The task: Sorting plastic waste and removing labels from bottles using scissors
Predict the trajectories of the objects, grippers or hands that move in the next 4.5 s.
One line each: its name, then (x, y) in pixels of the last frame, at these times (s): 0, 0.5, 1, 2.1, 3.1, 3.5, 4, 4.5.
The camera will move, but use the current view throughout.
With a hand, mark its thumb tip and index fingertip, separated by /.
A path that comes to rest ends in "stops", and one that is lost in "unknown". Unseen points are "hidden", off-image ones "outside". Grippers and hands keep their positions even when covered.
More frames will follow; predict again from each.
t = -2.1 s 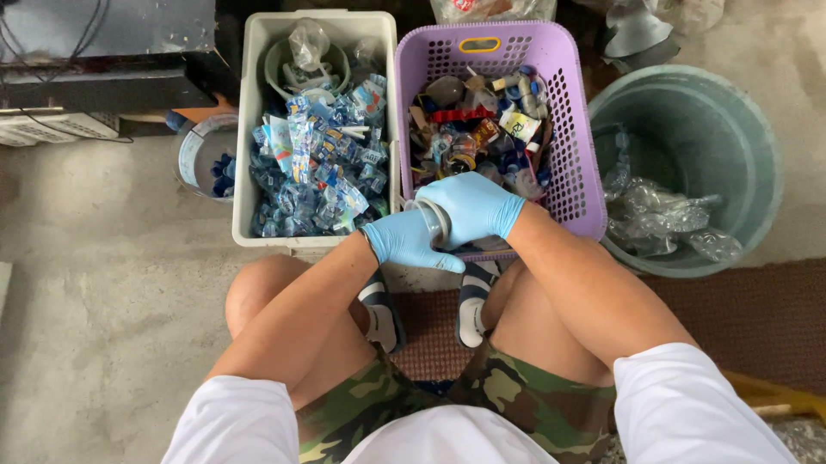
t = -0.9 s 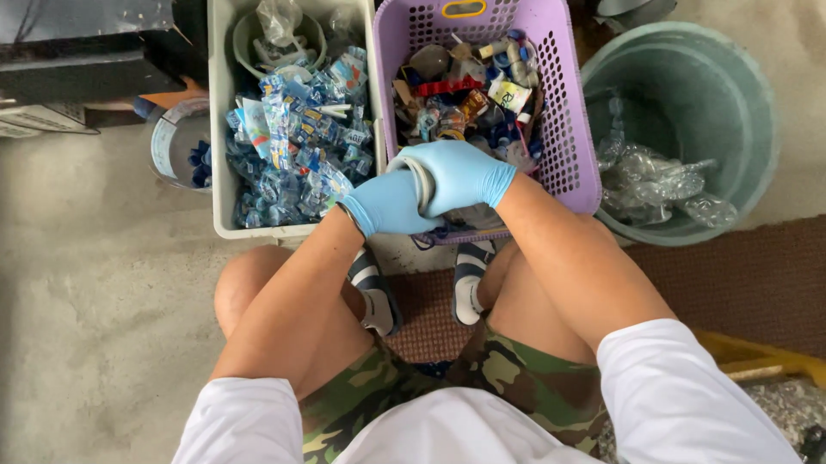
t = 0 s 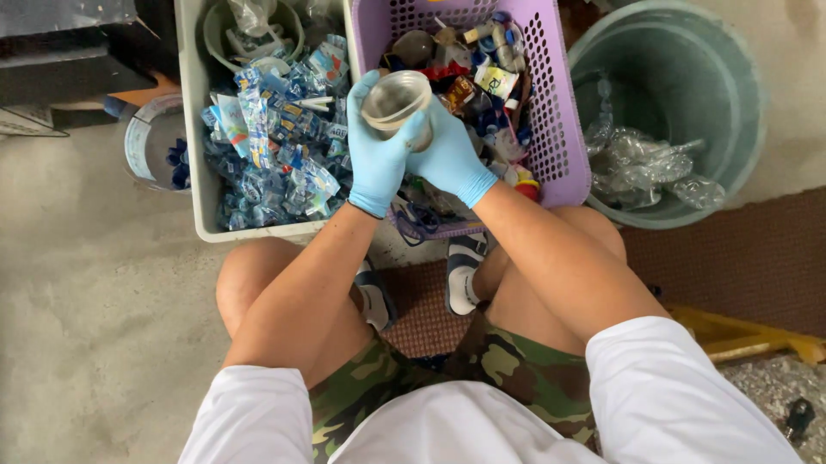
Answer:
stack of clear plastic cups: (400, 110) (394, 113) (479, 68) (660, 148) (637, 144) (629, 142) stops
left hand: (418, 113)/(377, 76) (415, 111)/(376, 74) (401, 80)/(377, 39) (474, 176)/(471, 153) (462, 191)/(453, 173) (460, 191)/(460, 165) (437, 182)/(428, 163) (454, 167)/(415, 88)
right hand: (394, 140)/(394, 100) (388, 148)/(393, 103) (459, 95)/(473, 67) (645, 137)/(654, 151) (616, 64)/(616, 66) (457, 123)/(463, 122) (442, 115)/(447, 111) (458, 126)/(454, 121)

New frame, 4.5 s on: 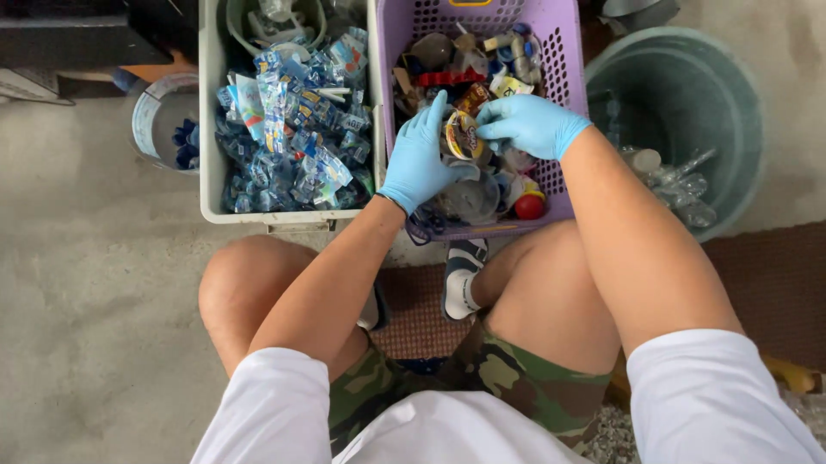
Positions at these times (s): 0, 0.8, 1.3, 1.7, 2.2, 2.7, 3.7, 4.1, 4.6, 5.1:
plastic cup with yellow Okky lid: (461, 137) (437, 127) (437, 125) (436, 125) (435, 122) (462, 113) (442, 124) (461, 108) (474, 109) (450, 121)
black wrapper: hidden (445, 117) (453, 120) (451, 120) (444, 113) (441, 110) (426, 113) (382, 85) (323, 106) (316, 97)
left hand: (470, 174)/(441, 93) (443, 154)/(429, 107) (441, 154)/(431, 106) (442, 157)/(434, 109) (448, 157)/(433, 107) (423, 124)/(426, 66) (419, 107)/(418, 106) (368, 89)/(366, 87) (320, 113)/(313, 86) (292, 84)/(293, 75)
right hand: (478, 134)/(474, 128) (445, 124)/(446, 117) (455, 120)/(458, 111) (457, 116)/(457, 110) (451, 109)/(452, 93) (446, 138)/(446, 90) (430, 144)/(432, 95) (444, 135)/(454, 79) (453, 138)/(461, 81) (436, 148)/(433, 92)

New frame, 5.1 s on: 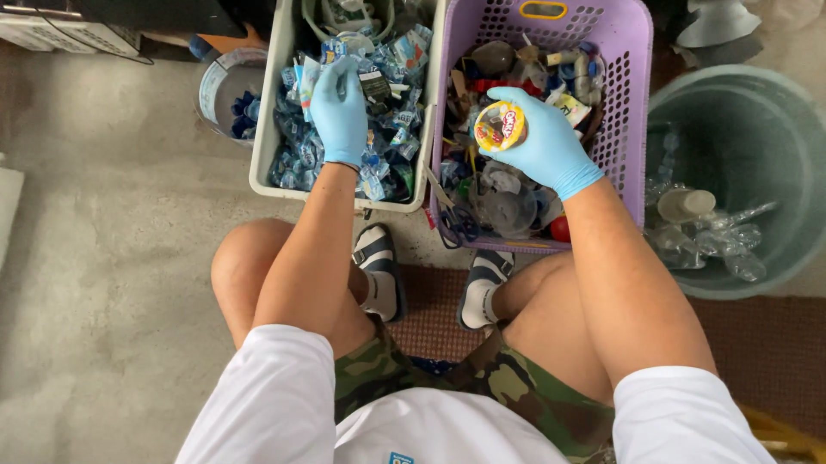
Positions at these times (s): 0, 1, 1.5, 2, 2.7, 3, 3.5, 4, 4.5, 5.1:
plastic cup with yellow Okky lid: (499, 128) (512, 143) (479, 134) (461, 132) (398, 100) (390, 77) (411, 102) (418, 112) (411, 122) (398, 91)
blue-handled scissors: (450, 215) (450, 215) (450, 215) (450, 215) (438, 206) (452, 172) (486, 150) (491, 157) (492, 165) (459, 192)
left hand: (353, 70)/(356, 61) (522, 189)/(508, 145) (493, 134)/(475, 118) (481, 127)/(438, 93) (398, 70)/(386, 52) (422, 85)/(393, 38) (447, 133)/(411, 73) (443, 134)/(432, 79) (430, 143)/(431, 99) (422, 120)/(397, 49)
right hand: (483, 152)/(489, 96) (490, 149)/(493, 105) (463, 165)/(469, 148) (448, 168)/(457, 131) (456, 223)/(458, 213) (471, 191)/(464, 167) (502, 169)/(491, 148) (499, 176)/(491, 158) (502, 181)/(494, 160) (471, 205)/(463, 198)

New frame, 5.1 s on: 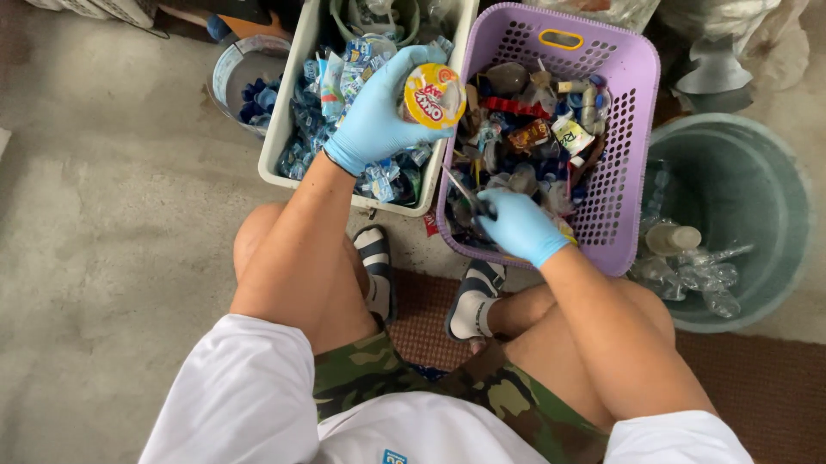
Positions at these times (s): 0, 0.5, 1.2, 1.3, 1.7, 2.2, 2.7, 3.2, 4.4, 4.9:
plastic cup with yellow Okky lid: (434, 98) (446, 111) (490, 149) (499, 155) (494, 158) (494, 156) (487, 153) (493, 193) (501, 169) (493, 189)
blue-handled scissors: (474, 202) (447, 223) (455, 233) stops
left hand: (453, 129)/(439, 59) (457, 139)/(451, 72) (496, 168)/(508, 108) (501, 180)/(516, 111) (508, 165)/(511, 143) (503, 149)/(503, 146) (493, 139)/(492, 138) (514, 173)/(516, 174) (506, 179)/(511, 168) (509, 187)/(512, 184)
right hand: (480, 217)/(473, 210) (445, 235)/(461, 230) (473, 170)/(494, 119) (474, 172)/(498, 131) (483, 158)/(504, 128) (490, 142)/(495, 149) (476, 143)/(491, 145) (474, 228)/(474, 193) (463, 206)/(475, 179) (468, 200)/(483, 172)

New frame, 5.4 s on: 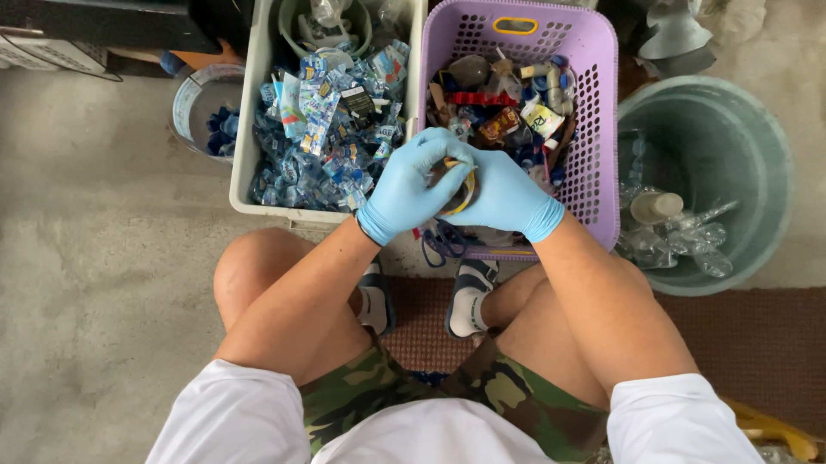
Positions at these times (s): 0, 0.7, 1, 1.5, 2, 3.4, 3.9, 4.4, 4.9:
plastic cup with yellow Okky lid: (456, 186) (448, 170) (451, 147) (428, 142) (425, 141) (388, 116) (394, 123) (385, 118) (373, 100)
blue-handled scissors: (439, 238) (439, 238) (439, 238) (439, 238) (429, 229) (463, 179) (461, 178) (476, 182) (443, 205)
left hand: (465, 167)/(468, 162) (314, 116)/(317, 87) (400, 121)/(405, 91) (445, 174)/(436, 122) (447, 165)/(431, 128) (414, 121)/(388, 80) (419, 123)/(398, 85) (410, 122)/(386, 82) (401, 112)/(369, 67)
right hand: (432, 203)/(447, 169) (432, 201)/(435, 151) (423, 176)/(439, 114) (432, 198)/(450, 111) (439, 247)/(444, 233) (484, 197)/(455, 191) (476, 192)/(454, 185) (488, 199)/(470, 183) (445, 216)/(457, 209)

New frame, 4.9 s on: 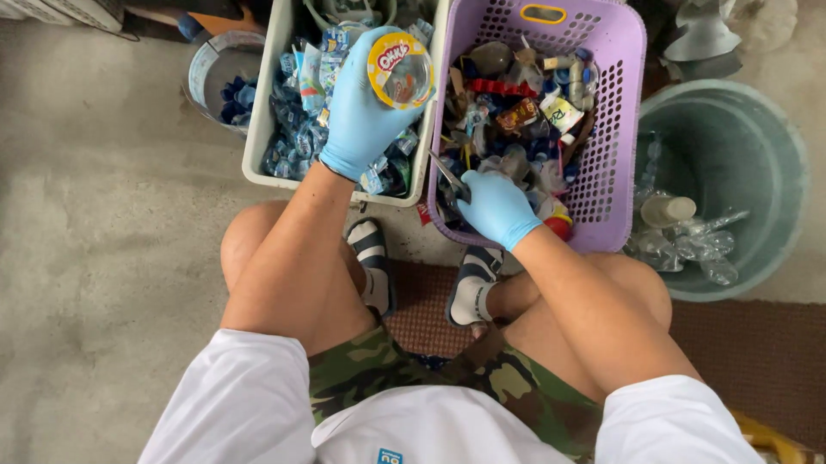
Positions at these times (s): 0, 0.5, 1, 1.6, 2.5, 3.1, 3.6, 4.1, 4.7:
plastic cup with yellow Okky lid: (400, 71) (408, 81) (421, 84) (488, 140) (476, 154) (477, 153) (481, 168) (485, 165) (486, 161)
blue-handled scissors: (458, 187) (439, 215) (452, 220) stops
left hand: (427, 86)/(399, 36) (435, 93)/(408, 43) (451, 111)/(418, 45) (477, 183)/(475, 72) (486, 140)/(486, 139) (479, 130)/(479, 128) (486, 153)/(489, 153) (499, 161)/(500, 161) (498, 156)/(498, 142)
right hand: (458, 200)/(470, 194) (439, 225)/(455, 216) (453, 182)/(463, 153) (462, 163)/(493, 118) (466, 140)/(474, 145) (462, 146)/(471, 140) (463, 175)/(472, 148) (466, 174)/(460, 145) (458, 196)/(455, 139)

